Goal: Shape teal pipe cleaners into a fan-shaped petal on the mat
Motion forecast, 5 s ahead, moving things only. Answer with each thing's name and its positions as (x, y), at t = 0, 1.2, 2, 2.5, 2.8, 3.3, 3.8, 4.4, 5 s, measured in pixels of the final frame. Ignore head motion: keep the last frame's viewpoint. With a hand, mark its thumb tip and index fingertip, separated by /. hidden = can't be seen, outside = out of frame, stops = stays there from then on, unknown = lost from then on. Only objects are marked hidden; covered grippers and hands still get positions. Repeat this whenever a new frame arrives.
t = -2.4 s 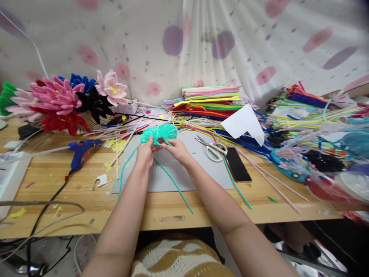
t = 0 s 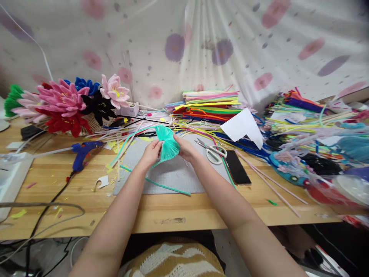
teal pipe cleaner fan petal: (167, 144) (169, 137) (170, 140) (168, 132) (163, 126) (162, 125) (160, 128) (159, 130) (154, 130)
left hand: (165, 140)/(163, 146) (162, 143)/(162, 148) (163, 149)/(161, 151) (161, 138)/(160, 142) (158, 132)/(162, 136) (163, 130)/(165, 133) (161, 132)/(163, 137) (156, 129)/(161, 138) (152, 135)/(155, 141)
right hand: (173, 133)/(168, 140) (171, 129)/(168, 133) (165, 137)/(164, 135) (169, 133)/(167, 130) (166, 135)/(168, 138) (160, 140)/(163, 147) (161, 143)/(165, 150) (158, 145)/(163, 152) (156, 147)/(160, 154)

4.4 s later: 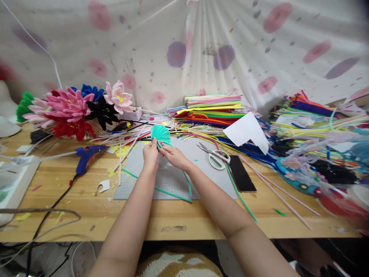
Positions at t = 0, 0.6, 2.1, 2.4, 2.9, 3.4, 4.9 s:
teal pipe cleaner fan petal: (160, 135) (156, 134) (160, 133) (168, 138) (174, 151) (180, 158) (177, 154)
left hand: (158, 134)/(162, 142) (154, 139)/(157, 145) (161, 144)/(164, 148) (164, 151)/(164, 153) (170, 158)/(166, 163) (172, 163)/(168, 164) (168, 154)/(165, 161)
right hand: (160, 149)/(164, 157) (157, 151)/(161, 158) (164, 163)/(164, 164) (173, 138)/(174, 126) (171, 150)/(171, 146) (169, 149)/(170, 151) (170, 137)/(172, 140)

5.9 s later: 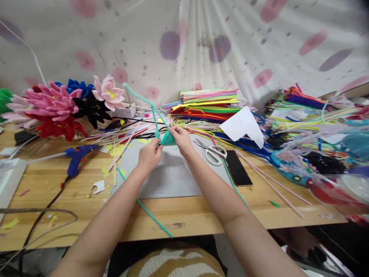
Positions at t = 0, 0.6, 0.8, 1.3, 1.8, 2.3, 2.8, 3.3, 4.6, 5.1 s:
teal pipe cleaner fan petal: (168, 138) (167, 145) (166, 146) (167, 148) (160, 152) (153, 151) (161, 145) (174, 140) (178, 144) (174, 146)
left hand: (161, 146)/(161, 144) (164, 146)/(162, 149) (163, 148)/(162, 153) (161, 148)/(160, 152) (158, 145)/(157, 148) (146, 143)/(153, 146) (156, 151)/(156, 147) (133, 133)/(127, 140) (182, 149)/(181, 145) (176, 151)/(177, 149)
right hand: (168, 127)/(170, 132) (168, 129)/(170, 134) (165, 130)/(167, 135) (167, 131)/(167, 135) (158, 145)/(159, 150) (152, 152)/(150, 153) (166, 144)/(164, 138) (181, 135)/(179, 128) (185, 149)/(178, 135) (180, 155)/(173, 134)

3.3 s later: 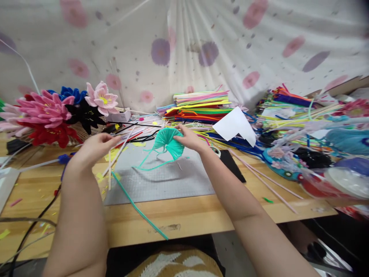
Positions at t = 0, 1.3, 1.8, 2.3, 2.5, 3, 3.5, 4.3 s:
teal pipe cleaner fan petal: (168, 142) (171, 146) (167, 148) (177, 144) (185, 142) (216, 130) (208, 131) (200, 132)
left hand: (127, 137)/(121, 144) (174, 151)/(174, 147) (169, 152)/(171, 150) (176, 136)/(178, 143) (186, 133)/(186, 141) (213, 118)/(212, 122) (202, 121)/(205, 122) (190, 123)/(193, 124)
right hand: (175, 137)/(172, 130) (178, 150)/(171, 137) (174, 156)/(167, 136) (181, 150)/(179, 134) (188, 147)/(187, 133) (219, 132)/(223, 129) (214, 129)/(214, 130) (202, 131)/(202, 133)

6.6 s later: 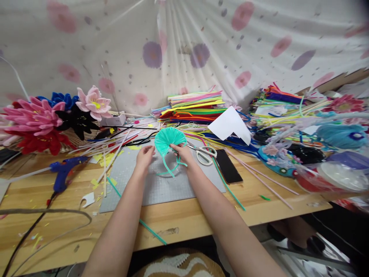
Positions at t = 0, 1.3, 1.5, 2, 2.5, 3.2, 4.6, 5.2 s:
teal pipe cleaner fan petal: (170, 141) (155, 162) (156, 160) (154, 163) (155, 161) (149, 163) (143, 168) (141, 170)
white-handled scissors: (202, 153) (202, 153) (202, 153) (202, 153) (202, 153) (202, 153) (169, 154) (161, 154)
left hand: (157, 146)/(155, 147) (165, 141)/(161, 145) (166, 140)/(162, 145) (164, 142)/(161, 146) (163, 141)/(159, 144) (159, 149)/(154, 147) (152, 158)/(152, 154) (147, 159)/(153, 156)
right hand: (169, 145)/(172, 144) (160, 162)/(164, 161) (161, 160)/(164, 160) (159, 161)/(162, 160) (160, 160)/(163, 159) (154, 162)/(155, 161) (164, 161)/(167, 147) (169, 159)/(163, 150)

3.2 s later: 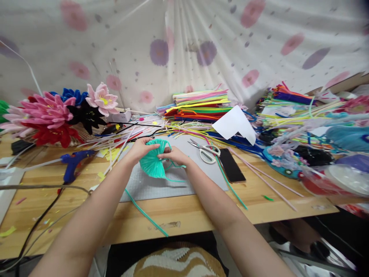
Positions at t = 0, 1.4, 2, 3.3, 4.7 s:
teal pipe cleaner fan petal: (153, 158) (147, 163) (145, 165) (145, 165) (140, 163)
white-handled scissors: (205, 152) (171, 151) (164, 151) (167, 151) (196, 147)
left hand: (163, 145)/(158, 143) (156, 154)/(156, 150) (151, 155)/(157, 152) (158, 157)/(159, 152) (148, 148)/(148, 141)
right hand: (158, 158)/(158, 157) (167, 157)/(171, 143) (173, 156)/(167, 147) (171, 159)/(171, 149) (196, 151)/(199, 147)

